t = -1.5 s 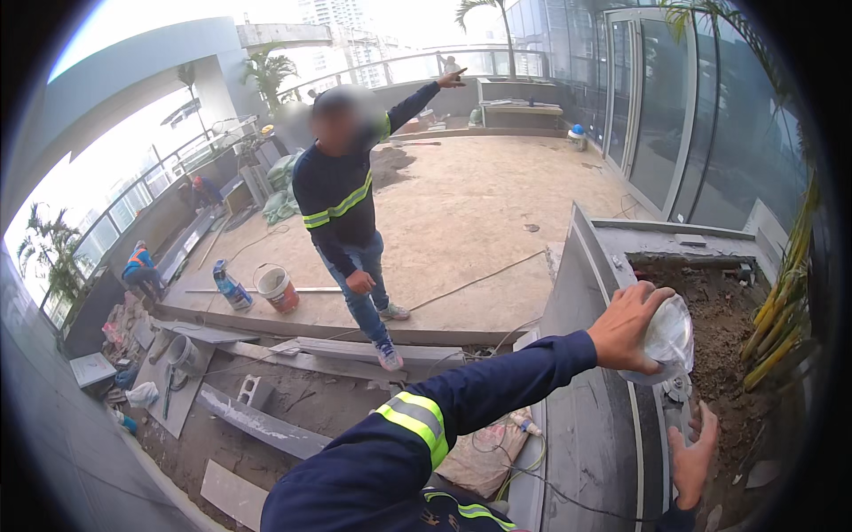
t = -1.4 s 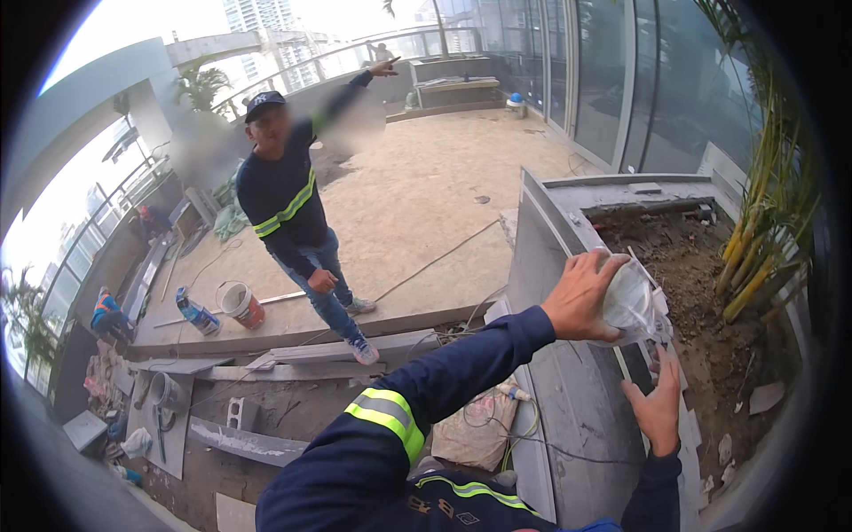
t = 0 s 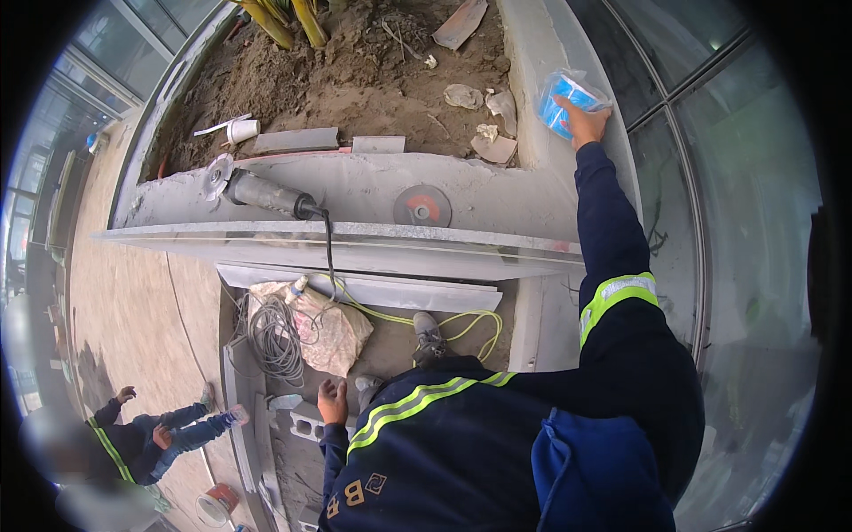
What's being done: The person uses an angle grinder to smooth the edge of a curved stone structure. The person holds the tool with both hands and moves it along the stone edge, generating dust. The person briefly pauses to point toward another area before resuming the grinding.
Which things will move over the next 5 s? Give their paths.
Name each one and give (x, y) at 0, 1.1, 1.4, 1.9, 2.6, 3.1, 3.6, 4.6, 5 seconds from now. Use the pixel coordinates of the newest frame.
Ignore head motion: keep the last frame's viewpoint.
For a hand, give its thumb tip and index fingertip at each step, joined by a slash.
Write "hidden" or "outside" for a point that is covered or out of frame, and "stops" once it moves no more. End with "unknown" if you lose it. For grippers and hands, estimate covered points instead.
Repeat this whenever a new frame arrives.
clear plastic bag with blue container: (568, 105) (580, 134) stops
gray corded angle grinder: (260, 192) (260, 192) (260, 192) (244, 175) (174, 346) (190, 354) (200, 340) (165, 280) (168, 274)
left hand: (343, 382)/(327, 379) (321, 433)/(318, 437) (338, 444)/(340, 449) (273, 376)/(267, 376) (175, 333)/(188, 316) (182, 348)/(188, 331) (187, 339)/(195, 319) (181, 275)/(189, 264) (183, 270)/(192, 259)
right hand: (555, 100)/(597, 104) (305, 169)/(320, 141) (302, 189)/(304, 177) (294, 182)/(294, 173) (211, 383)/(212, 368) (228, 383)/(226, 371) (238, 372)/(232, 354) (201, 304)/(200, 274) (203, 298)/(203, 270)

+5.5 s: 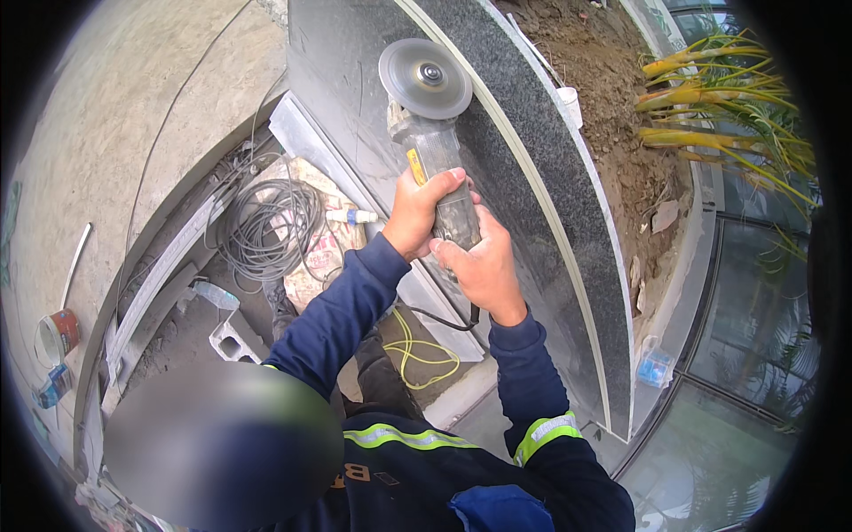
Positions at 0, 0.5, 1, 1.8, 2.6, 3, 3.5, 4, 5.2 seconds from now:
gray corded angle grinder: (434, 148) (424, 126) (416, 108) (427, 132) (429, 131) (423, 118) (422, 112) (440, 150) (434, 132)
left hand: (455, 172)/(461, 173) (445, 139)/(451, 150) (439, 118)/(443, 131) (452, 150)/(455, 160) (453, 145)/(456, 157) (449, 130)/(452, 141) (449, 124)/(449, 134) (467, 171)/(467, 175) (466, 152)/(460, 155)
right hand: (437, 242)/(447, 212) (426, 217)/(436, 199) (415, 198)/(424, 177) (426, 227)/(438, 207) (431, 222)/(441, 207) (425, 206)/(435, 191) (423, 200)/(433, 185) (444, 245)/(454, 227) (441, 222)/(447, 205)

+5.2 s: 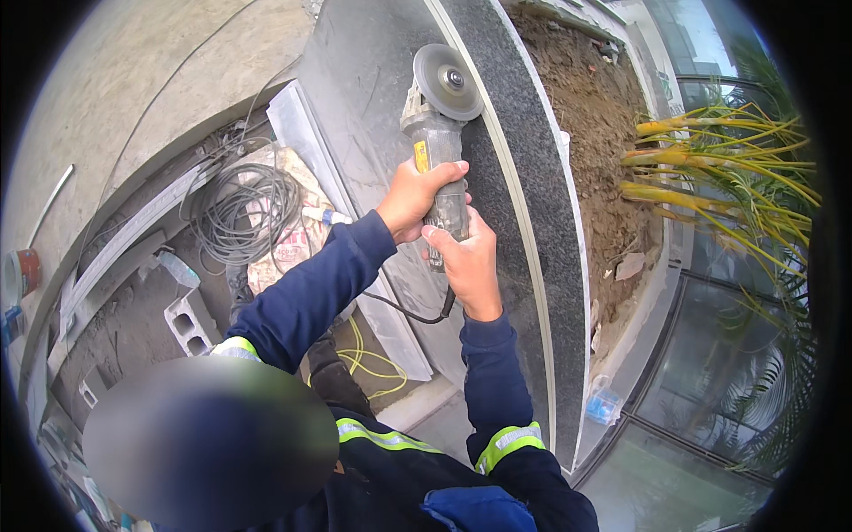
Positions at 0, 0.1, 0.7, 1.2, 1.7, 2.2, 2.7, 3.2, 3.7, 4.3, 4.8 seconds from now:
gray corded angle grinder: (438, 141) (442, 157) (445, 167) (443, 147) (443, 149) (448, 187) (448, 172) (445, 136) (450, 185) (451, 192) (450, 164)
left hand: (464, 166)/(456, 168) (467, 183)/(458, 181) (467, 195)/(463, 195) (466, 172)/(459, 172) (467, 176)/(459, 176) (473, 218)/(465, 211) (472, 203)/(466, 200) (471, 165)/(462, 165) (472, 215)/(468, 213) (475, 223)/(467, 215) (475, 193)/(466, 188)
right hand: (427, 225)/(435, 211) (431, 244)/(438, 229) (434, 256)/(443, 239) (432, 233)/(438, 219) (429, 237)/(437, 223) (438, 276)/(447, 254) (437, 264)/(446, 240) (433, 226)/(442, 215) (438, 276)/(449, 250) (441, 281)/(450, 257) (440, 252)/(447, 237)

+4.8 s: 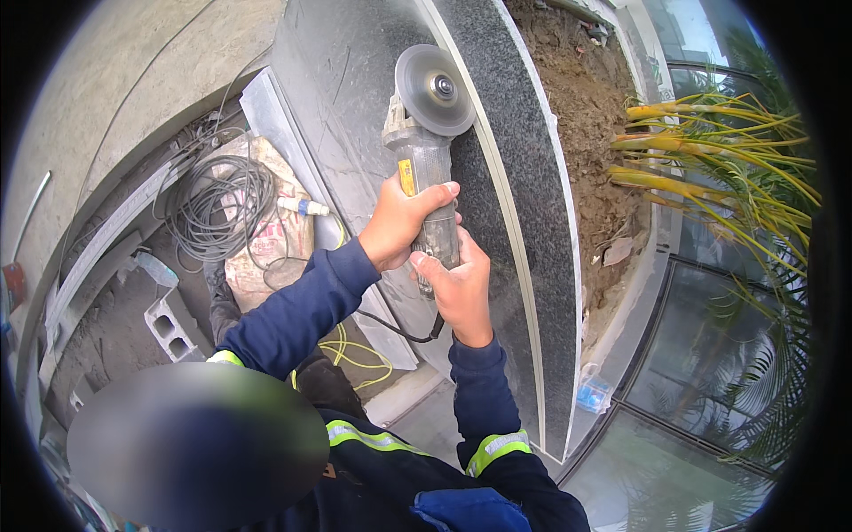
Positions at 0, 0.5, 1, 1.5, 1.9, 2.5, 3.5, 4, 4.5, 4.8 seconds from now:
gray corded angle grinder: (426, 156) (430, 166) (440, 202) (436, 180) (432, 151) (441, 208) (435, 175) (441, 214) (443, 225) (438, 194)
left hand: (454, 188)/(445, 182) (459, 197)/(450, 193) (467, 237)/(455, 229) (464, 214)/(455, 209) (463, 183)/(452, 181) (466, 242)/(457, 233) (463, 208)/(454, 203) (467, 250)/(457, 242) (467, 260)/(461, 253) (464, 229)/(457, 225)
right hand: (416, 255)/(424, 237) (421, 264)/(429, 245) (428, 298)/(440, 269) (425, 276)/(435, 250) (421, 249)/(428, 231) (428, 303)/(439, 273) (423, 271)/(430, 251) (425, 307)/(434, 286) (430, 316)/(439, 294) (425, 290)/(432, 270)

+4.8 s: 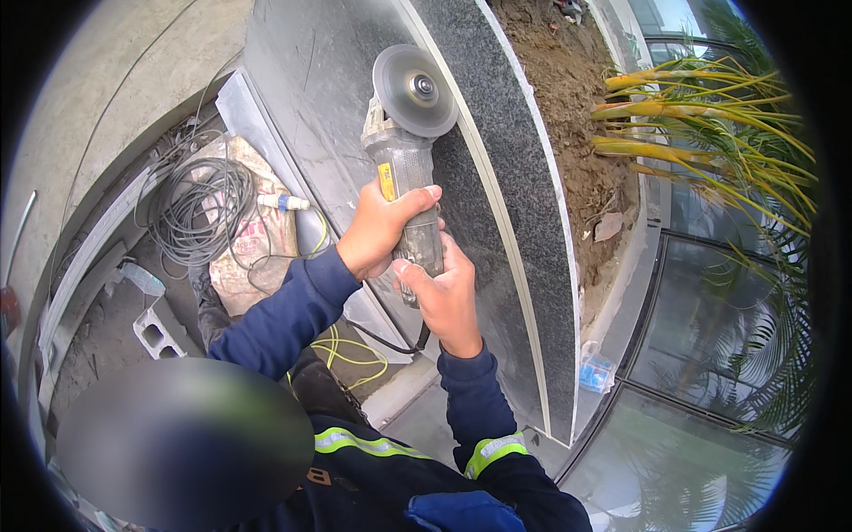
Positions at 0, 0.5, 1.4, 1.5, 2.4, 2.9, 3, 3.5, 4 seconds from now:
gray corded angle grinder: (406, 158) (404, 157) (407, 153) (409, 142) (413, 174) (418, 180) (421, 204) (421, 201) (421, 178)
left hand: (436, 192)/(430, 191) (436, 193)/(427, 189) (436, 185)/(429, 182) (439, 174)/(430, 174) (441, 206)/(435, 201) (446, 213)/(437, 208) (448, 238)/(438, 228) (449, 234)/(441, 226) (449, 210)/(438, 204)
right hand: (400, 262)/(408, 241) (397, 262)/(405, 241) (401, 254)/(407, 233) (401, 244)/(406, 224) (408, 272)/(413, 251) (410, 278)/(416, 256) (414, 299)/(420, 275) (416, 294)/(424, 270) (413, 273)/(421, 251)

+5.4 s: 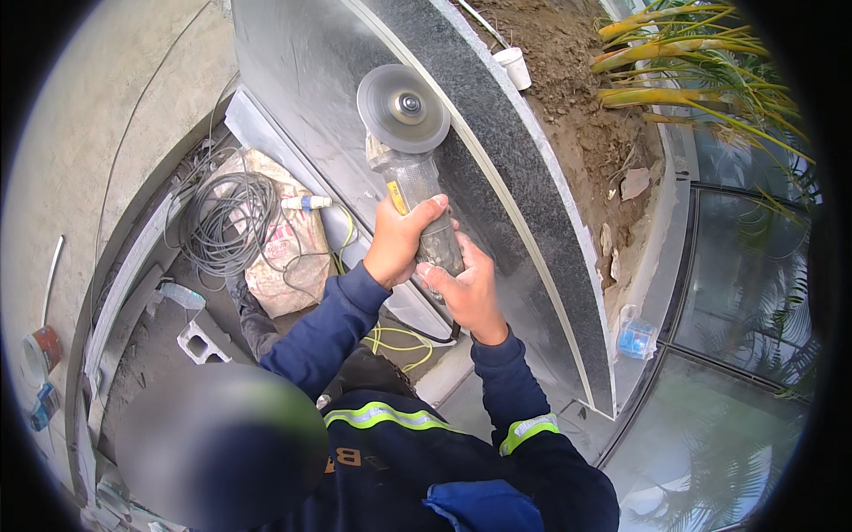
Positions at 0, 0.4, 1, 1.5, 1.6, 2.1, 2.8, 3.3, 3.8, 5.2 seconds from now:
gray corded angle grinder: (414, 176) (404, 147) (428, 215) (420, 199) (418, 193) (408, 151) (436, 221) (423, 188) (415, 158) (439, 208)
left hand: (439, 199)/(441, 200) (431, 169)/(431, 175) (457, 239)/(454, 236) (449, 222)/(448, 223) (446, 217)/(446, 218) (435, 173)/(434, 179) (462, 247)/(460, 241) (451, 213)/(448, 211) (444, 183)/(440, 184) (467, 232)/(462, 225)
right hand: (422, 269)/(428, 235) (411, 239)/(417, 219) (437, 300)/(446, 264) (431, 287)/(441, 249) (428, 282)/(438, 246) (414, 244)/(421, 221) (442, 308)/(448, 274) (434, 276)/(438, 248) (423, 251)/(426, 226) (450, 292)/(454, 258)

